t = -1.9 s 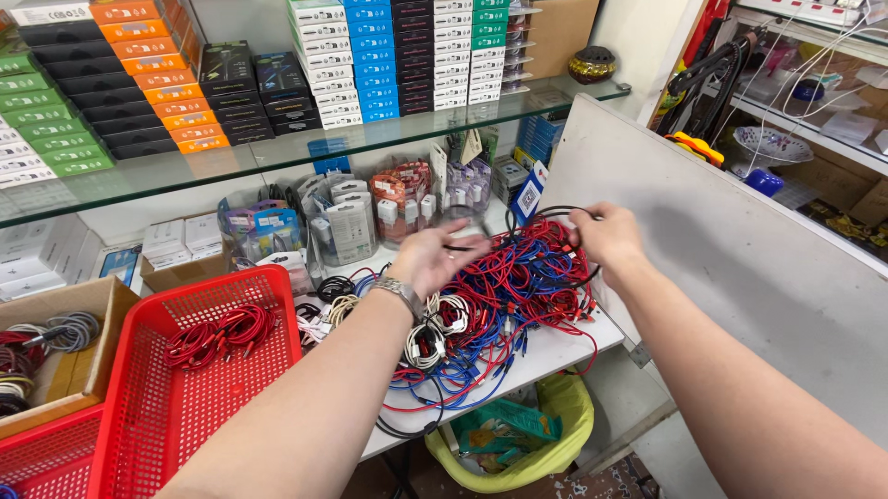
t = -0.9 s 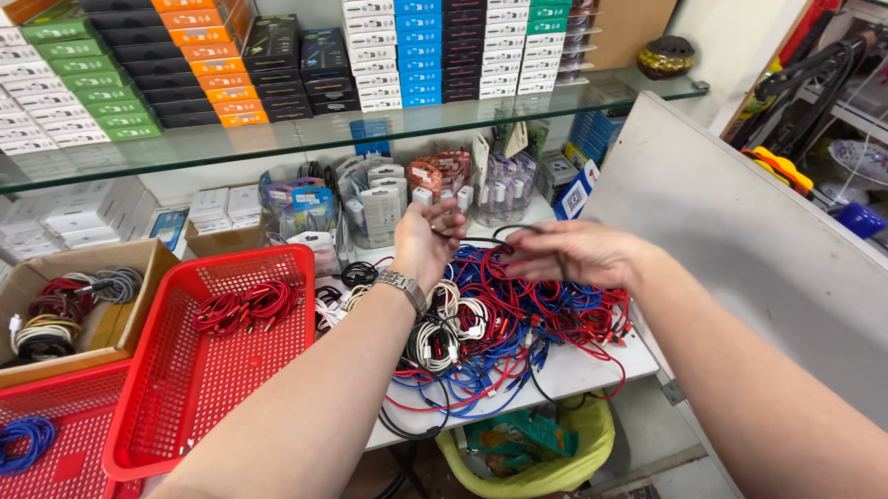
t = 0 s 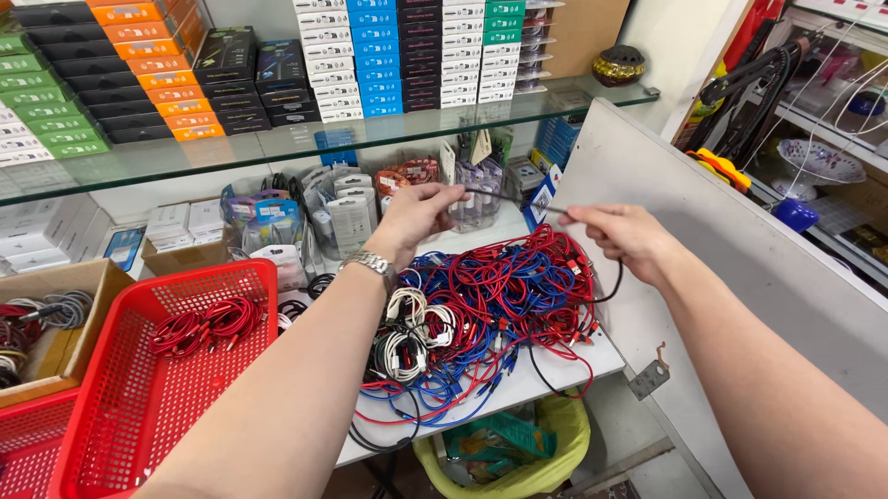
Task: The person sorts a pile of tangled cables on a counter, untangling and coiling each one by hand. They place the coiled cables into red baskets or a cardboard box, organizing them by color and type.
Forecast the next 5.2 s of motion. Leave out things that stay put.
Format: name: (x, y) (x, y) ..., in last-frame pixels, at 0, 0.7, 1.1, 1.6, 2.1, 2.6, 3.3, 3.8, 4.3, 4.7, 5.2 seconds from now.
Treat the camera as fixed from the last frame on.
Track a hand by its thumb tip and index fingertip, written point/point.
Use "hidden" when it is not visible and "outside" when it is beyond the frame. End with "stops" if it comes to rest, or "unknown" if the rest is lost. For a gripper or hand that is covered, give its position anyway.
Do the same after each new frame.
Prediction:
black cable: (534, 207) (478, 215) (458, 197) (396, 231) (426, 228) (387, 263) (367, 277) (398, 224) (369, 279) (377, 250) (393, 247)
left hand: (464, 192)/(469, 202) (456, 208)/(465, 227) (410, 211)/(437, 222) (374, 179)/(398, 177) (412, 230)/(428, 254) (388, 196)/(395, 210) (364, 192)/(386, 201) (364, 196)/(377, 213) (377, 260)/(380, 290) (355, 211)/(370, 214) (406, 253)/(389, 260)
right hand: (572, 211)/(562, 225) (506, 224)/(491, 229) (502, 196)/(496, 200) (406, 263)/(396, 278) (459, 203)/(453, 221) (411, 273)/(393, 295) (391, 309)/(378, 338) (432, 222)/(422, 238) (412, 264)/(403, 278) (400, 273)/(382, 285) (415, 268)/(408, 270)

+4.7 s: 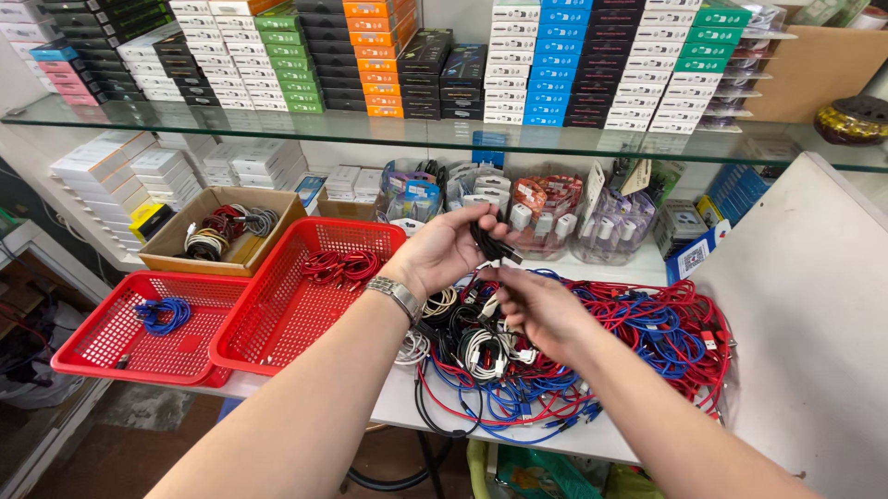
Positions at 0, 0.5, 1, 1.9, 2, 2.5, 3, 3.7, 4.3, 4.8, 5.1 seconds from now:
black cable: (491, 245) (506, 248) (512, 256) (547, 240) (549, 240) (567, 248) (563, 240) (515, 221) (429, 217) (318, 211) (267, 216)
left hand: (483, 204)/(495, 210) (517, 257)/(499, 259) (505, 221)/(505, 230) (536, 229)/(529, 241) (535, 231)/(530, 239) (554, 239)/(554, 247) (556, 234)/(548, 241) (502, 223)/(505, 227) (421, 225)/(425, 227) (314, 202)/(321, 207) (257, 213)/(264, 216)
right hand: (505, 272)/(486, 278) (520, 273)/(513, 274) (554, 245)/(540, 249) (560, 238)/(551, 238) (564, 238)/(552, 237) (584, 245)/(572, 242) (560, 266)/(568, 248) (557, 220)/(549, 235) (430, 231)/(432, 226) (328, 222)/(326, 220) (271, 224)/(275, 210)

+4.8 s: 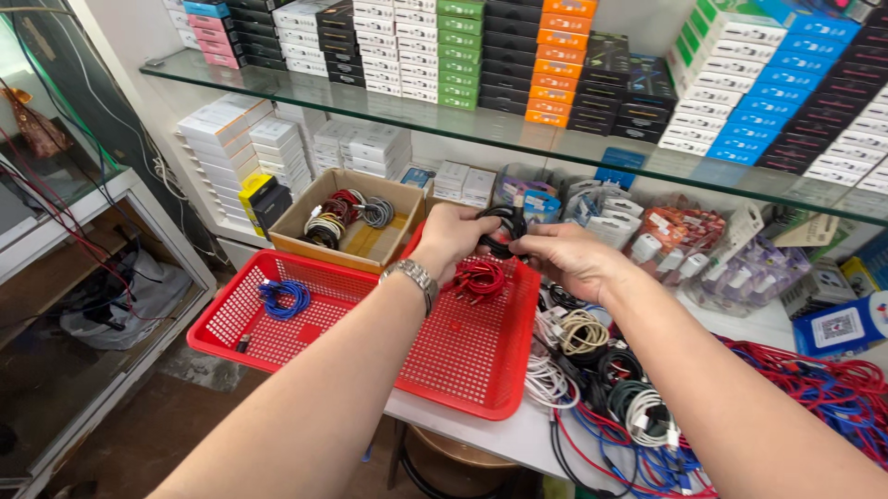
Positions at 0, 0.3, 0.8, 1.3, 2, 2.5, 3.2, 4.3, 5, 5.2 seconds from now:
black cable: (499, 230) (429, 222) (372, 199) (377, 208) (369, 224) stops
red cable: hidden hidden hidden hidden hidden hidden hidden (875, 340) (788, 323) (790, 333)
left hand: (499, 220)/(501, 226) (424, 219)/(425, 221) (366, 213)/(371, 217) (381, 222)/(387, 223) (407, 195)/(415, 200) (563, 241)/(568, 247) (765, 317)/(758, 322) (887, 311)/(883, 322) (774, 296)/(769, 303) (761, 306)/(758, 310)
right hand: (515, 246)/(507, 241) (441, 234)/(440, 218) (382, 207)/(391, 185) (386, 218)/(394, 203) (415, 197)/(416, 192) (575, 248)/(572, 241) (812, 412)/(804, 392) outside/(876, 362) (870, 330)/(830, 330) (835, 330)/(815, 330)

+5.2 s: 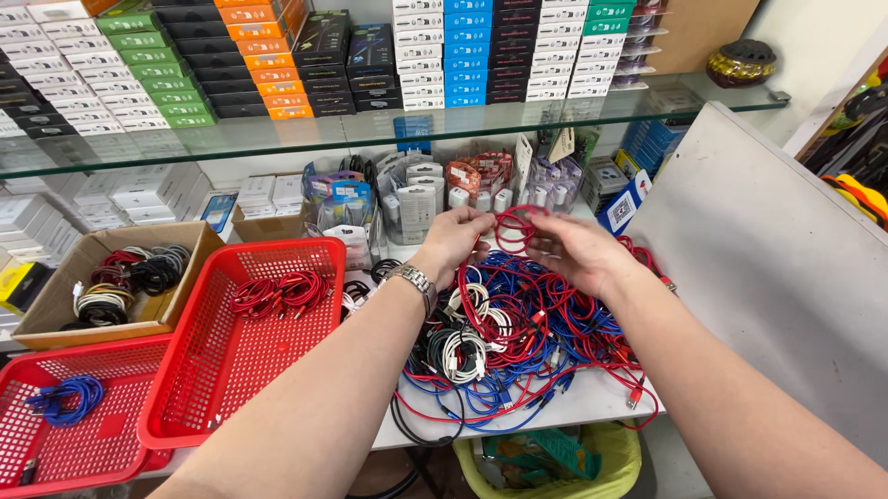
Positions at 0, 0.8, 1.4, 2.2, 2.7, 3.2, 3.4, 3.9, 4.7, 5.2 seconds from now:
red cable: (515, 230) (492, 233) (492, 222) (457, 220) (505, 233) (520, 258) (509, 233) (511, 227) (509, 220) (520, 242)
left hand: (489, 216)/(493, 220) (491, 211)/(496, 219) (487, 198)/(489, 203) (446, 187)/(448, 190) (494, 208)/(497, 216) (521, 253)/(523, 248) (471, 210)/(479, 207) (471, 215)/(475, 220) (468, 189)/(470, 191) (529, 210)/(521, 245)
right hand: (537, 216)/(530, 221) (497, 240)/(505, 227) (498, 238)/(507, 239) (568, 301)/(574, 293) (541, 225)/(532, 218) (517, 226)/(517, 220) (546, 249)/(543, 248) (571, 206)/(556, 220) (539, 277)/(530, 271) (545, 251)/(538, 252)

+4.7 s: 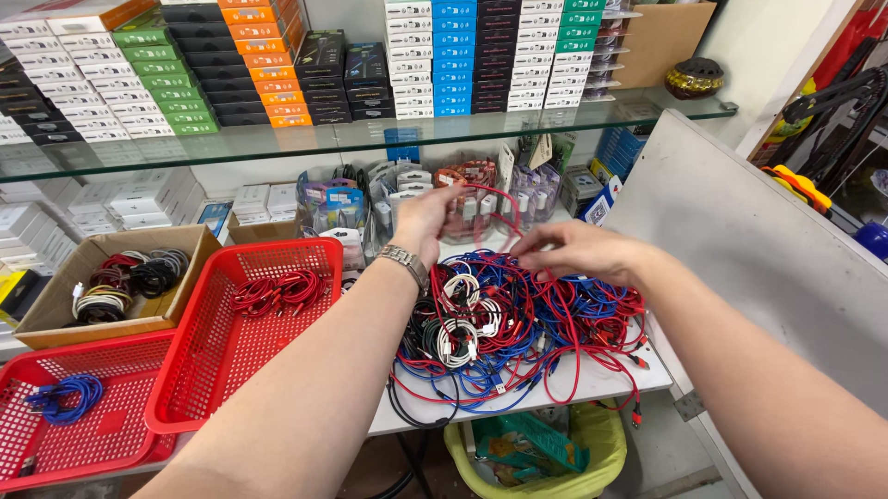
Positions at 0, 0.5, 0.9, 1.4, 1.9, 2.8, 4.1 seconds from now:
red cable: (497, 215) (508, 234) (483, 240) (455, 277) (443, 220) (432, 221) (503, 224)
left hand: (459, 190)/(461, 192) (515, 204)/(509, 237) (514, 228)/(498, 235) (394, 218)/(389, 232) (397, 200)/(404, 214) (346, 206)/(352, 209) (485, 221)/(493, 243)
right hand: (526, 262)/(517, 259) (530, 243)/(525, 244) (506, 245)/(495, 243) (600, 261)/(600, 263) (521, 234)/(510, 248) (581, 231)/(579, 254) (545, 216)/(543, 229)

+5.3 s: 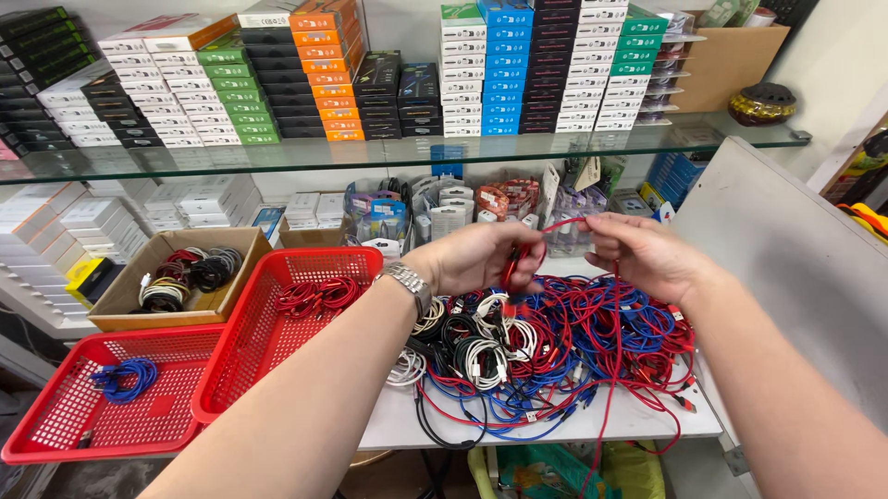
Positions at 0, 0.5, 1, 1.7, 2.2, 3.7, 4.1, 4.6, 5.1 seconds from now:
red cable: (544, 236) (524, 267) (529, 232) (551, 234) (561, 253) (516, 268) (528, 267) (522, 270) (518, 255)
left hand: (537, 230)/(537, 254) (523, 231)/(529, 252) (516, 200)/(544, 199) (546, 200)/(566, 204) (560, 209)/(562, 233) (518, 210)/(525, 270) (524, 235)/(531, 253) (509, 274)/(495, 264) (505, 249)/(506, 251)
right hand: (588, 219)/(580, 231) (550, 265)/(533, 278) (536, 293)/(513, 306) (562, 281)/(546, 288) (606, 248)/(604, 257) (531, 268)/(533, 274) (542, 249)/(541, 256) (542, 267)/(549, 258) (547, 245)/(536, 232)

